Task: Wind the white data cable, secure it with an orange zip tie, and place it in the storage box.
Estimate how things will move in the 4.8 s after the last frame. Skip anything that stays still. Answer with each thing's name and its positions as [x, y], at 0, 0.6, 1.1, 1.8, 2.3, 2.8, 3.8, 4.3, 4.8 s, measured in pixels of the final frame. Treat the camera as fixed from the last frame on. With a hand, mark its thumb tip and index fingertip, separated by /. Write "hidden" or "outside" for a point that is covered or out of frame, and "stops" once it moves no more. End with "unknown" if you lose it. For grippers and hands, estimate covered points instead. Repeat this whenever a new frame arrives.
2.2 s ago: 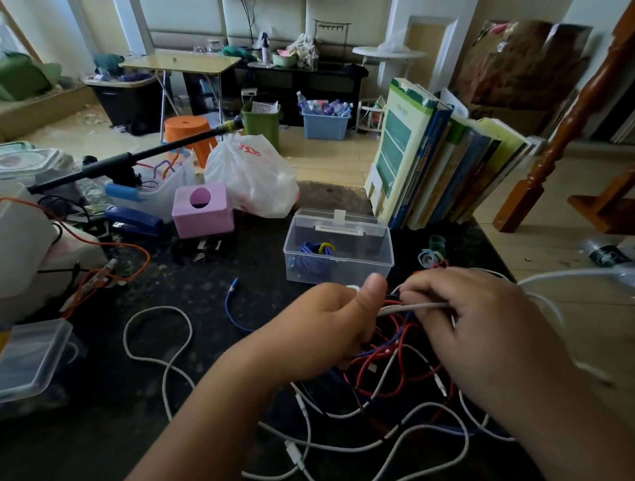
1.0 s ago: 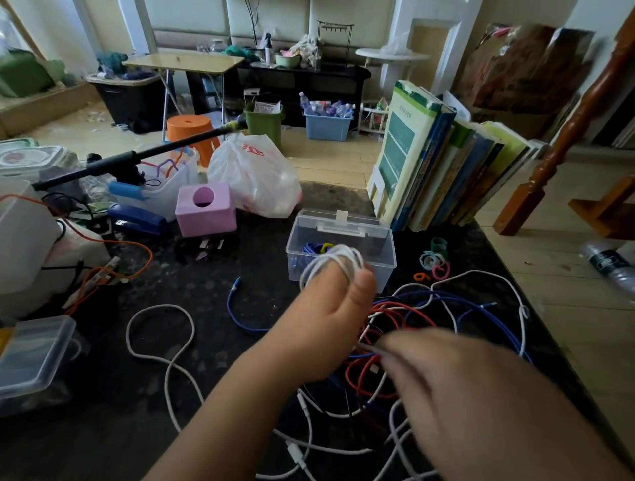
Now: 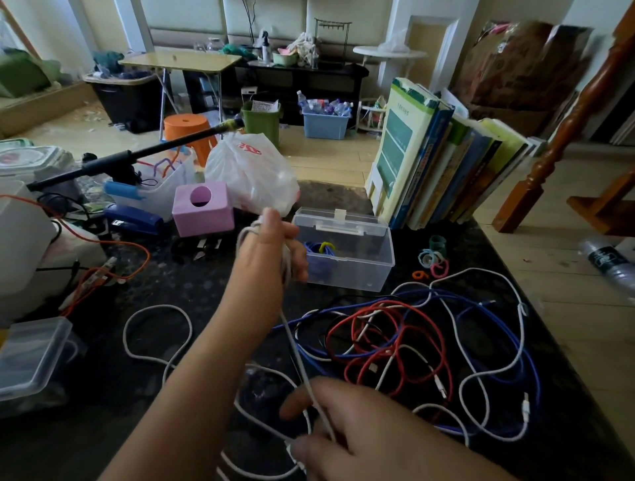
white USB data cable: [282, 263] [345, 316] [330, 272] [384, 340] [372, 315] [346, 295] [366, 317] [371, 324] [359, 337]
left hand: [275, 203]/[302, 236] [313, 223]/[352, 322] [287, 212]/[366, 253] [387, 284]/[354, 319] [367, 253]/[355, 300] [340, 243]/[323, 286] [378, 312]/[369, 302] [381, 296]/[377, 313] [367, 280]/[353, 309]
right hand: [285, 429]/[280, 405] [407, 285]/[387, 296] [322, 345]/[328, 401] [386, 295]/[361, 272] [397, 279]/[367, 284] [354, 310]/[331, 320] [382, 301]/[374, 310] [382, 296]/[367, 285] [368, 311]/[354, 299]

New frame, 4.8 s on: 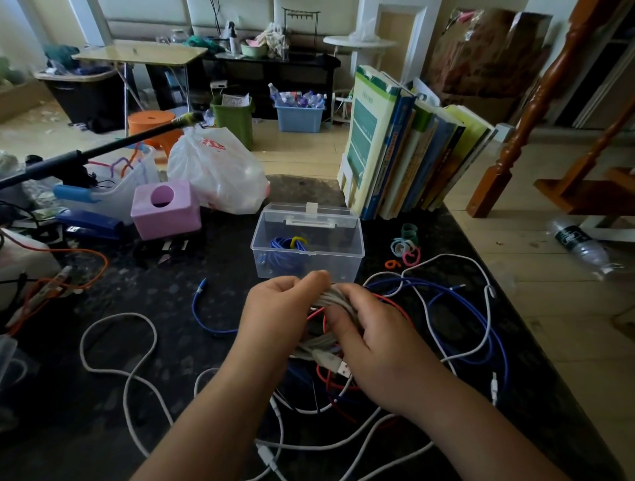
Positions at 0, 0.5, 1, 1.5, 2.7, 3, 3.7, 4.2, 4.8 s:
white USB data cable: [322, 332] [327, 330] [335, 328] [328, 327] [344, 345] [345, 349] [336, 335] [329, 329] [340, 343]
pink zip tie: [411, 258] [411, 258] [408, 253] [406, 250] [417, 384] [414, 353] [406, 285] stops
left hand: [328, 274]/[318, 304] [341, 270]/[345, 289] [335, 273]/[338, 291] [331, 272]/[333, 286] [367, 297]/[361, 307] [371, 302]/[366, 313] [353, 291]/[351, 306] [343, 282]/[343, 297] [366, 301]/[360, 309]
right hand: [329, 305]/[316, 293] [341, 296]/[331, 315] [395, 247]/[389, 258] [401, 252]/[408, 260] [364, 325]/[353, 335] [376, 303]/[360, 310] [394, 260]/[388, 261] [388, 242]/[390, 245] [342, 318]/[336, 326]

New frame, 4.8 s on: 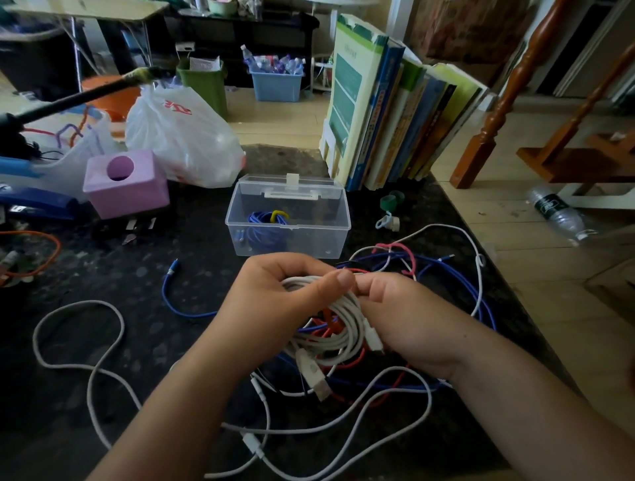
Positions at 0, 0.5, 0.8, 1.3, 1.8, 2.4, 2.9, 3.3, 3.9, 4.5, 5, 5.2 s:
white USB data cable: [327, 325] [349, 353] [351, 355] [351, 357] [350, 358] [338, 368] [332, 358] [331, 354] [332, 340] [332, 329] [325, 327] [324, 327]
orange zip tie: hidden [349, 352] [361, 349] [349, 359] [347, 371] [358, 374] [364, 366] [352, 357] [371, 351] [380, 322] [369, 309] [365, 307]
left hand: [356, 276]/[349, 285] [385, 312]/[373, 316] [390, 305]/[375, 314] [390, 307]/[377, 319] [392, 314]/[376, 321] [391, 331]/[370, 331] [382, 314]/[362, 319] [374, 295]/[357, 315] [377, 360]/[364, 309] [370, 325]/[358, 297] [361, 314]/[348, 297] [360, 314]/[345, 294]
right hand: [328, 296]/[323, 304] [342, 342]/[313, 348] [338, 338]/[313, 340] [332, 351]/[319, 359] [333, 337]/[317, 344] [350, 361]/[337, 368] [373, 359]/[341, 367] [351, 327]/[328, 344] [354, 321]/[343, 340] [374, 309]/[366, 331] [357, 323]/[355, 322] [357, 313]/[358, 303]

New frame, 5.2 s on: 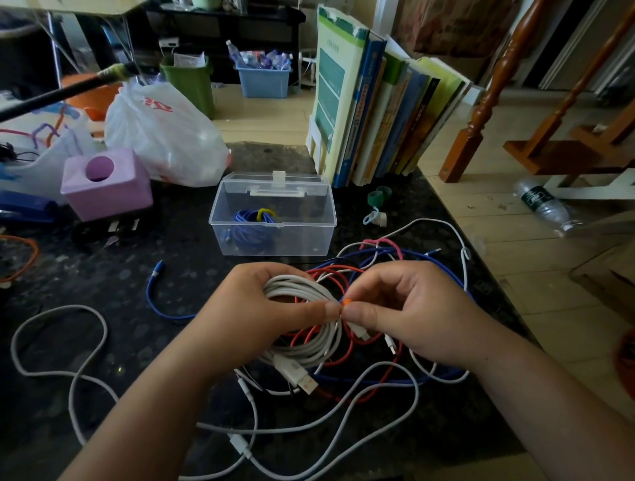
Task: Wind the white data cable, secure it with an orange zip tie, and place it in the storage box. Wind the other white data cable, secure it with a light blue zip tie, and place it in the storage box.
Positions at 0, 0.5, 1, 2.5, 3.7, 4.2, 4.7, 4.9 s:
white USB data cable: [306, 325] [306, 310] [307, 308] [309, 312] [268, 189] [255, 211] stops
orange zip tie: [346, 303] [336, 286] [341, 282] [336, 282] [289, 194] [272, 203] stops
red cable: [337, 288] [337, 288] [337, 288] [337, 288] [337, 288] [337, 288] [337, 288] [322, 306]
long blue cable: [377, 252] [377, 252] [377, 252] [377, 252] [377, 252] [377, 252] [377, 252] [343, 257]
left hand: [341, 312]/[327, 292] [328, 288]/[326, 281] [336, 274]/[329, 269] [336, 275]/[329, 275] [225, 228]/[250, 238] [255, 250]/[264, 247] [282, 302]/[275, 293] [291, 280]/[294, 280]
right hand: [339, 310]/[341, 300] [341, 286]/[343, 293] [341, 289]/[349, 303] [329, 292]/[331, 286] [287, 180]/[291, 182] [277, 182]/[290, 201] [354, 281]/[343, 286] [346, 285]/[343, 259]

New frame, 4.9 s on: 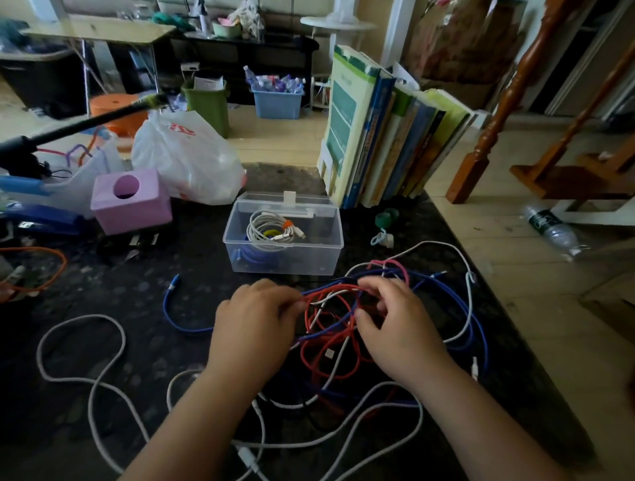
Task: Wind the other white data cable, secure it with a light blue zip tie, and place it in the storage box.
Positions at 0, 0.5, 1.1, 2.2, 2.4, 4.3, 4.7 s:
second white data cable: [96, 383] [96, 383] [260, 441] [398, 196] [369, 262] [330, 299] [303, 276]
red cable: [332, 325] [328, 313] [345, 360] stops
long blue cable: [352, 278] [368, 282] stops
left hand: [302, 298]/[305, 298] [275, 266]/[276, 257] [272, 298]/[278, 299] [406, 362]/[386, 433] [313, 261]/[312, 315] unknown
right hand: [354, 304]/[352, 280] [335, 339]/[330, 338] [313, 458]/[307, 449] [480, 217]/[483, 222] [423, 247]/[428, 254] [303, 324]/[299, 371] [319, 297]/[307, 355]

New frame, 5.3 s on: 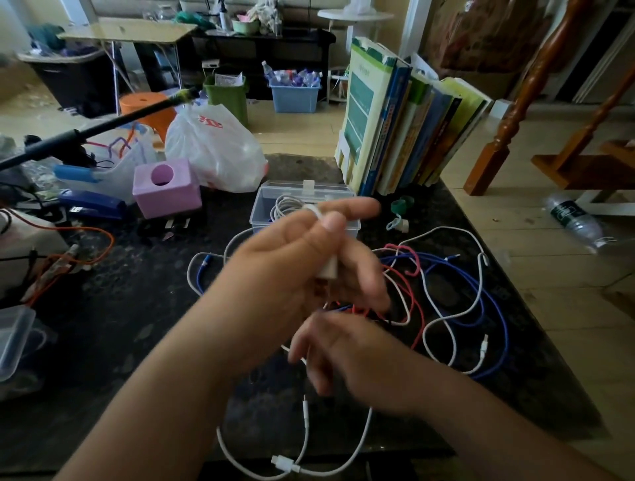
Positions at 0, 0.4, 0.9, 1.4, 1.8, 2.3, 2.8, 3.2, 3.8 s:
second white data cable: [322, 253] [284, 331] [330, 256] [286, 273] [348, 282] [284, 297] [304, 251] [331, 281] [246, 221]
left hand: [349, 225]/[381, 221] [268, 234]/[287, 234] [293, 196]/[339, 281] [254, 188]/[326, 243] [296, 215]/[356, 322] [239, 195]/[303, 201] [330, 256]/[320, 276] [301, 208]/[356, 304] [251, 188]/[301, 225]
right hand: [308, 304]/[296, 319] [332, 428]/[321, 386] [367, 240]/[350, 256] [269, 382]/[258, 379] [402, 214]/[399, 241] [266, 416]/[256, 367] [375, 271]/[355, 264] [384, 247]/[382, 275] [281, 364]/[276, 351]

